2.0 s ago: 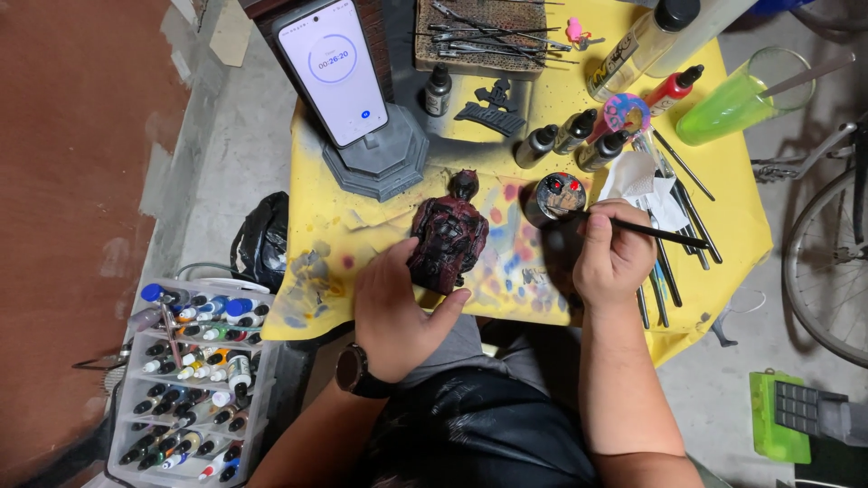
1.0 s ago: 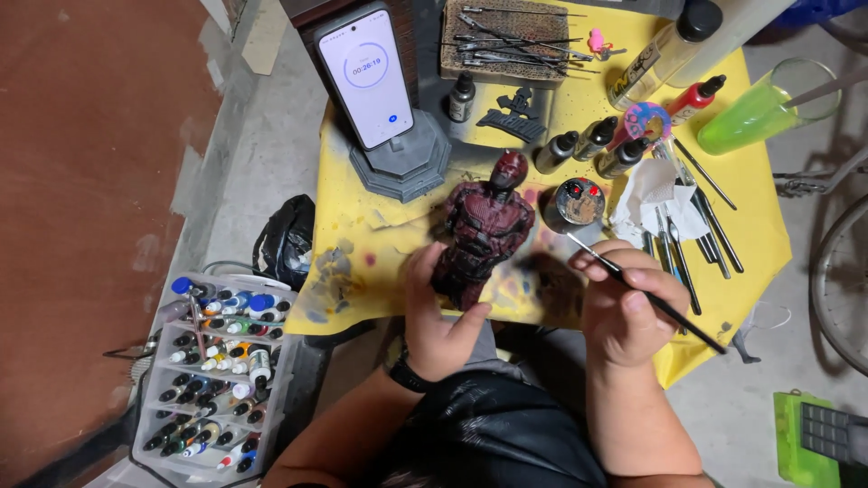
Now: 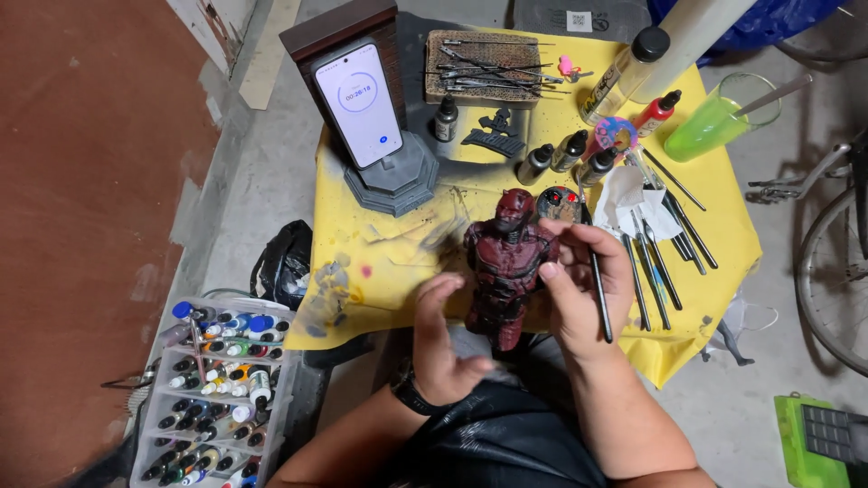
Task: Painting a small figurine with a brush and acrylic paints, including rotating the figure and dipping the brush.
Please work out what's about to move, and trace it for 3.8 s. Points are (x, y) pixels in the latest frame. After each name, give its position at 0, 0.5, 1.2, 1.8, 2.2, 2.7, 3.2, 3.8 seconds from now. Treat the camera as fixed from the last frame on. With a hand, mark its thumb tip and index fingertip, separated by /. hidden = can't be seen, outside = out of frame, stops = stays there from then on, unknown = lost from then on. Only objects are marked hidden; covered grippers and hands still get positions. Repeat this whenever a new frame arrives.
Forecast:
dark red figurine: (509, 264) (502, 264) (472, 238) (469, 231) stops
long black paintbrush: (595, 268) (588, 245) (591, 286) (572, 288) (575, 293) (582, 277) (589, 276) (585, 322)
left hand: (484, 365)/(457, 283) (508, 308)/(496, 236) (488, 270)/(464, 222) (491, 266)/(457, 218) (487, 260)/(454, 215) stops
right hand: (544, 268)/(575, 235) (538, 253)/(571, 209) (594, 294)/(586, 251) (531, 265)/(541, 257) (526, 267)/(534, 264) (544, 259)/(549, 254) (548, 259)/(554, 254) (532, 291)/(541, 286)

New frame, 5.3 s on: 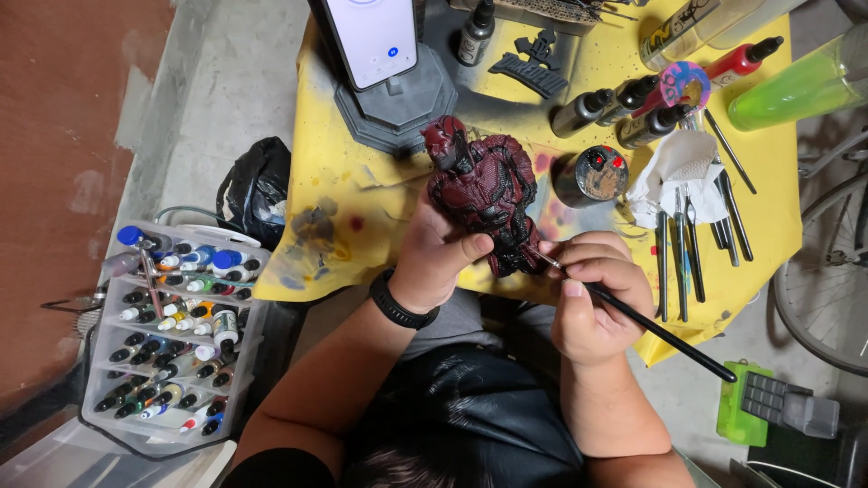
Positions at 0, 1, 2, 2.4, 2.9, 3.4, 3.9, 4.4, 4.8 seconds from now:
long black paintbrush: (632, 314) (633, 310) (644, 252) (644, 251) (647, 250) (684, 329) (628, 340) (633, 333) (631, 329)
right hand: (566, 275)/(571, 274) (568, 273)/(572, 270) (613, 212)/(616, 210) (614, 211)/(617, 210) (616, 211)/(618, 211) (619, 294)/(622, 283) (570, 298)/(576, 296) (572, 290)/(575, 289) (571, 288)/(575, 285)

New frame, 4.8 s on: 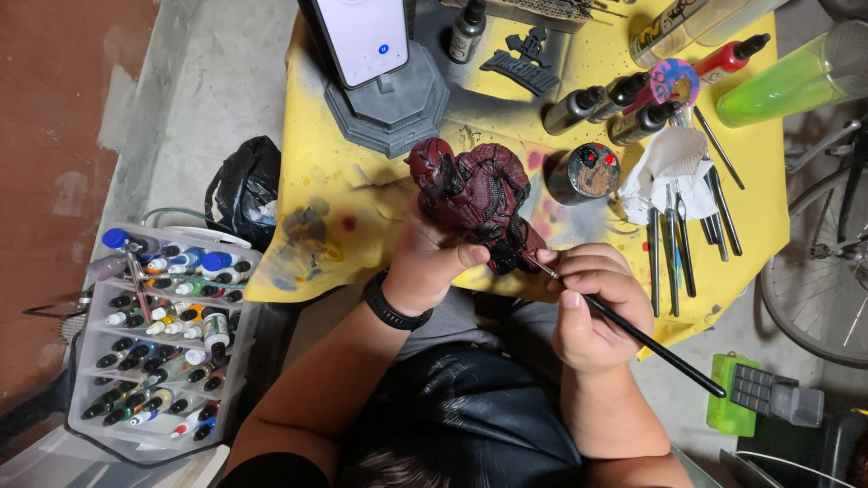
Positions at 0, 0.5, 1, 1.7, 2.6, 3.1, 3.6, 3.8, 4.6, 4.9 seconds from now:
long black paintbrush: (625, 325) (625, 323) (624, 321) (623, 320) (668, 320) (644, 245) (651, 251) (684, 317) (618, 335) (617, 334)
right hand: (565, 286)/(569, 283) (563, 283)/(567, 280) (563, 282)/(566, 279) (563, 280)/(566, 280) (608, 272)/(611, 265) (611, 211)/(614, 209) (617, 213)/(621, 209) (614, 277)/(626, 272) (556, 289)/(563, 287) (555, 287)/(563, 286)

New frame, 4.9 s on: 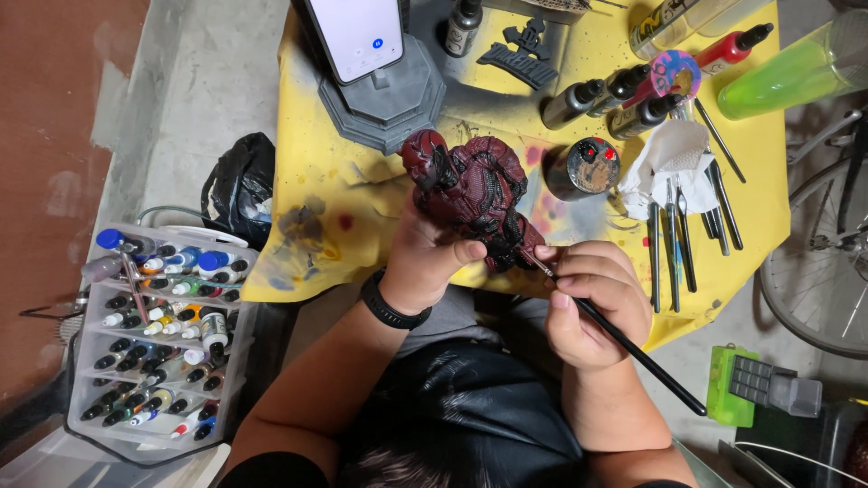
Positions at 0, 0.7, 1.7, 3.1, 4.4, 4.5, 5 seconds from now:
long black paintbrush: (617, 333) (618, 332) (616, 330) (619, 327) (638, 330) (670, 313) (646, 240)
right hand: (554, 286)/(562, 285) (556, 288)/(562, 285) (557, 285)/(566, 283) (556, 285)/(564, 283) (569, 285)/(576, 284) (618, 263)/(621, 259) (610, 202)/(613, 200)

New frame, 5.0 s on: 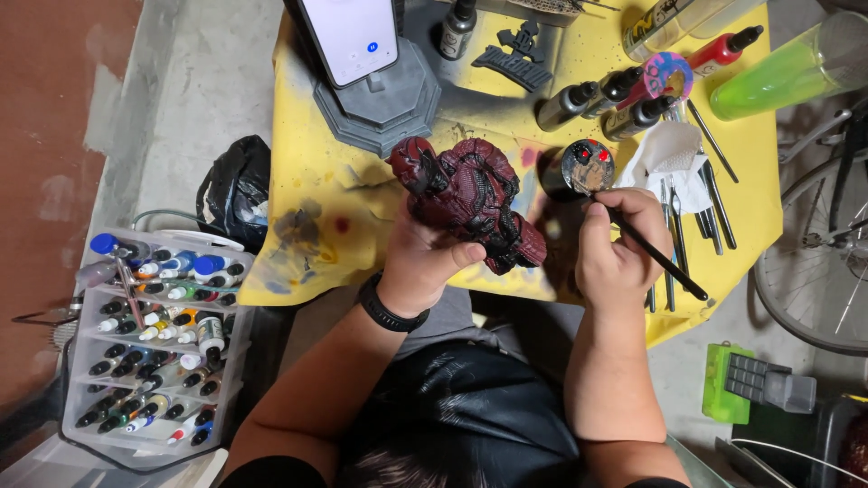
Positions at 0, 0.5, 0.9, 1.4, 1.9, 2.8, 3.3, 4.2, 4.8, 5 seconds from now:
long black paintbrush: (642, 241) (642, 329) (618, 336) (615, 331) (615, 336) (609, 332) (609, 332) (612, 331) (606, 333) (605, 333)
left hand: (498, 253)/(464, 186) (495, 254)/(455, 183) (489, 254)/(456, 186) (492, 252)/(457, 185) (493, 249)/(458, 189) (495, 253)/(445, 187) (500, 254)/(446, 189) (497, 255)/(446, 187) (494, 250)/(445, 178) (496, 249)/(446, 178)
right hand: (605, 204)/(609, 201) (574, 291)/(584, 286) (556, 293)/(566, 290) (553, 289)/(559, 287) (559, 287)/(564, 283) (555, 278)/(562, 276) stops

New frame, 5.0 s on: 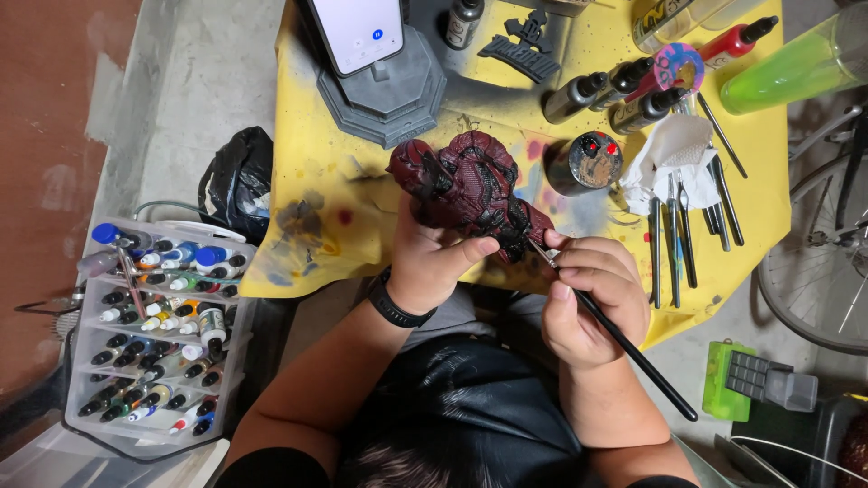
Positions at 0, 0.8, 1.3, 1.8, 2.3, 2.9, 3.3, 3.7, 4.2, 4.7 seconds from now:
long black paintbrush: (610, 328) (611, 328) (613, 329) (614, 329) (615, 330) (612, 327) (613, 327) (615, 327) (617, 328) (634, 321)

